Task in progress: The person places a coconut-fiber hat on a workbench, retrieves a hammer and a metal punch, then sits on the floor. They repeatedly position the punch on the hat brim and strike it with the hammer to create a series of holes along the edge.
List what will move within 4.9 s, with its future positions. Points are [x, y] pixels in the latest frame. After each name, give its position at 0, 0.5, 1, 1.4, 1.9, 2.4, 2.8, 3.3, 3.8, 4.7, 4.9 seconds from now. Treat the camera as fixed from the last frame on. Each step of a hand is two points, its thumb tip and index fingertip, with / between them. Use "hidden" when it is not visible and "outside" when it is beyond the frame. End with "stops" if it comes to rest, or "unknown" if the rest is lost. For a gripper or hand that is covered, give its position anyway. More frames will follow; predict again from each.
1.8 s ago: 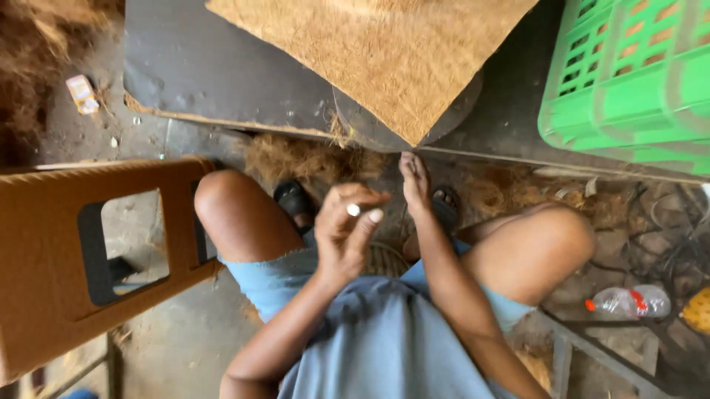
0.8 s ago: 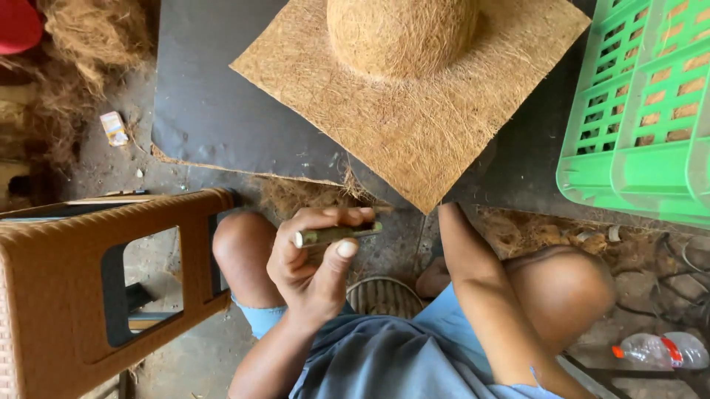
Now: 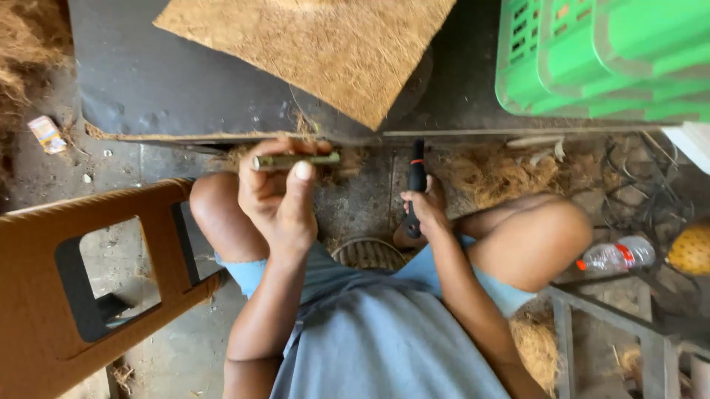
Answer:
coconut-fiber hat: [322, 33] [322, 33] [322, 33] [322, 33] [322, 33] outside outside [150, 4] [167, 5] [126, 21] [123, 22]
metal hole punch: [295, 161] [288, 154] [335, 78] [327, 80] [315, 66] [149, 74] [110, 73] [107, 86] [106, 87] [128, 100] [132, 104]
claw hammer with black handle: [417, 177] [449, 260] [473, 183] [437, 131] [425, 112] [412, 91] stops
dark round base block: [353, 122] [353, 122] [353, 122] [353, 122] [382, 99] [223, 101] [192, 111] [174, 120] stops
left hand: [308, 162]/[290, 142] [305, 160]/[292, 131] [347, 93]/[347, 73] [341, 92]/[338, 68] [327, 82]/[324, 69] [159, 68]/[155, 54] [120, 70]/[108, 58] [116, 81]/[103, 65] [116, 84]/[109, 68] [143, 113]/[143, 82] [148, 119]/[153, 114]
right hand: [402, 193]/[415, 181] [468, 307]/[461, 270] [450, 224]/[470, 185] [418, 165]/[452, 122] [353, 146]/[414, 84] [240, 135]/[282, 69] [229, 135]/[263, 87] [265, 9]/[280, 11] outside stops

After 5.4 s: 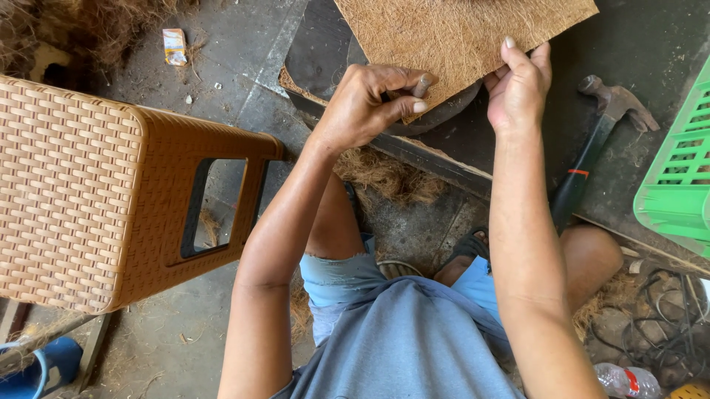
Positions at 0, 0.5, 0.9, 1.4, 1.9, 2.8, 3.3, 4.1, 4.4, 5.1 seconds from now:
claw hammer with black handle: [579, 168] [579, 168] [579, 168] [578, 170] [573, 213] [521, 108] [522, 109] [523, 112] [623, 129] hidden
left hand: [429, 110]/[436, 78] [428, 109]/[431, 91] [425, 110]/[430, 88] [424, 108]/[427, 94] [425, 109]/[427, 93] [425, 109]/[425, 87] [424, 111]/[425, 96] [423, 109]/[422, 94] [424, 103]/[426, 94] [424, 110]/[426, 84]
right hand: [504, 44]/[543, 33] [508, 41]/[519, 37] [554, 74]/[563, 61] [566, 150]/[614, 134] [564, 199]/[600, 177] [531, 129]/[523, 88] unknown

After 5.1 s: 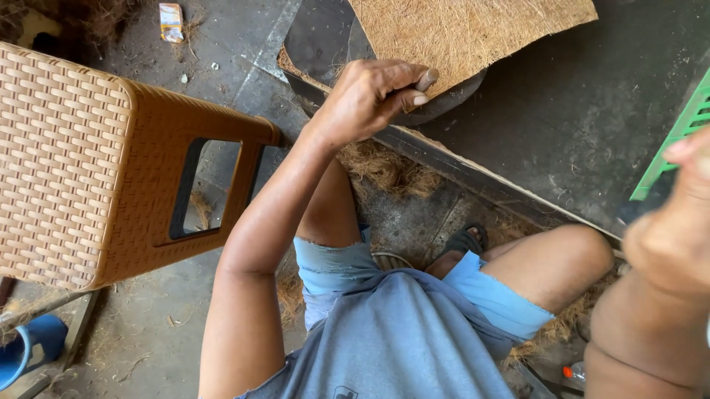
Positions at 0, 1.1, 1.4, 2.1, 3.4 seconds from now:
metal hole punch: [425, 82] [412, 52] [417, 50] [426, 51] [431, 51]
claw hammer with black handle: hidden [607, 165] [581, 186] [562, 194] [605, 168]
left hand: [428, 96]/[431, 69] [424, 60]/[424, 50] [427, 64]/[428, 48] [432, 68]/[428, 61] [430, 67]/[433, 44]

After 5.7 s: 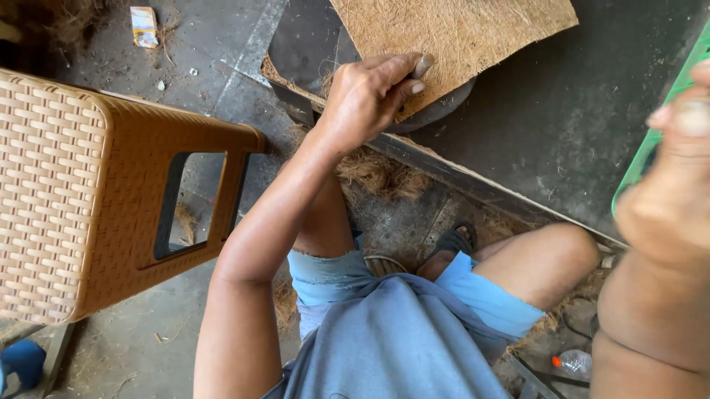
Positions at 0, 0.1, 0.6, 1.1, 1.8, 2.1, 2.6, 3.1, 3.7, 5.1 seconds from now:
metal hole punch: [423, 67] [421, 66] [419, 72] [436, 79] [409, 35] [412, 32] [418, 33] [427, 31] [430, 37] [431, 41]
claw hammer with black handle: hidden [533, 57] [503, 78] [648, 117] [613, 149] [596, 160] [579, 168] [579, 168] [593, 133] hidden
left hand: [424, 83]/[422, 52] [424, 81]/[422, 59] [424, 81]/[421, 56] [432, 79]/[437, 61] [421, 53]/[414, 52] [426, 50]/[420, 45] [424, 50]/[417, 45] [427, 48]/[418, 50] [431, 53]/[426, 47] [432, 57]/[432, 36]

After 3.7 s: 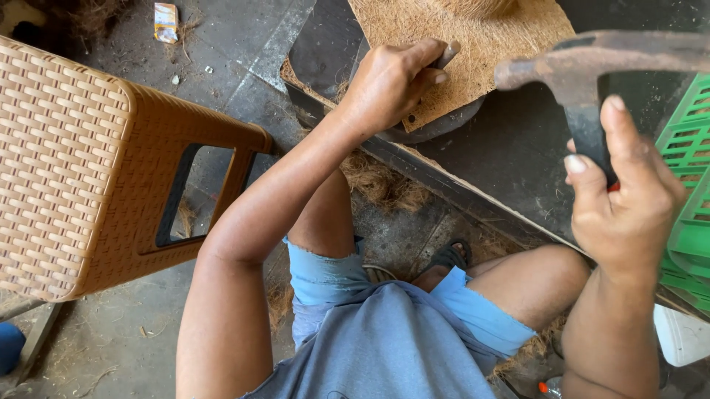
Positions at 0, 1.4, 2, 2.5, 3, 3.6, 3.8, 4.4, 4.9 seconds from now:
metal hole punch: [446, 55] [446, 59] [444, 63] [444, 64] [443, 66] [438, 54] [425, 47] [433, 31] [441, 33]
claw hammer with black handle: [592, 155] hidden [526, 75] [538, 81] [565, 90] [633, 147] [622, 154] [595, 172] [573, 174]
left hand: [445, 70]/[441, 64] [446, 74]/[448, 54] [447, 70]/[436, 72] [447, 71]/[436, 73] [450, 71]/[432, 74] [446, 72]/[440, 72] [433, 46]/[423, 50] [442, 48]/[442, 42] [446, 51]/[439, 48]
right hand: [582, 149]/[613, 105] outside/[654, 130] [546, 112]/[541, 47] [554, 106]/[550, 42] [557, 104]/[581, 32] [621, 139]/[693, 79] [609, 152]/[677, 94] [585, 170]/[638, 119] [564, 168]/[609, 117]

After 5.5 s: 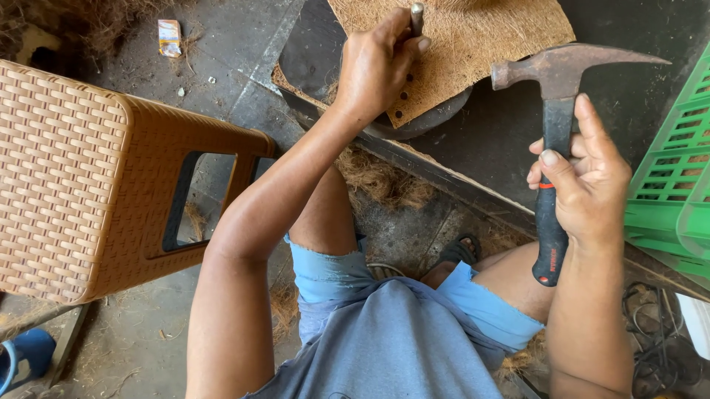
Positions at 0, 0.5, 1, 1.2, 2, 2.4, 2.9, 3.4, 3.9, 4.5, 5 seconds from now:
metal hole punch: [416, 21] [430, 24] [430, 24] [431, 28] [431, 33] [428, 37] [431, 32] [431, 33] [430, 30] [434, 50] [414, 21]
claw hammer with black handle: [554, 158] [551, 161] [546, 157] [550, 150] [532, 51] [525, 55] [549, 46] [576, 36] [607, 24] [537, 54] [628, 95]
left hand: [424, 39]/[411, 36] [427, 40]/[418, 37] [427, 42]/[425, 37] [430, 42]/[428, 38] [430, 46]/[427, 36] [430, 49]/[417, 47] [430, 49]/[421, 44] [430, 50]/[426, 34] [430, 49]/[419, 47] [431, 54]/[431, 41] [422, 36]/[416, 42]
right hand: [546, 153]/[585, 97] [542, 158]/[580, 104] [538, 155]/[575, 99] [540, 148]/[575, 91] [534, 69]/[531, 6] [529, 74]/[523, 9] unknown

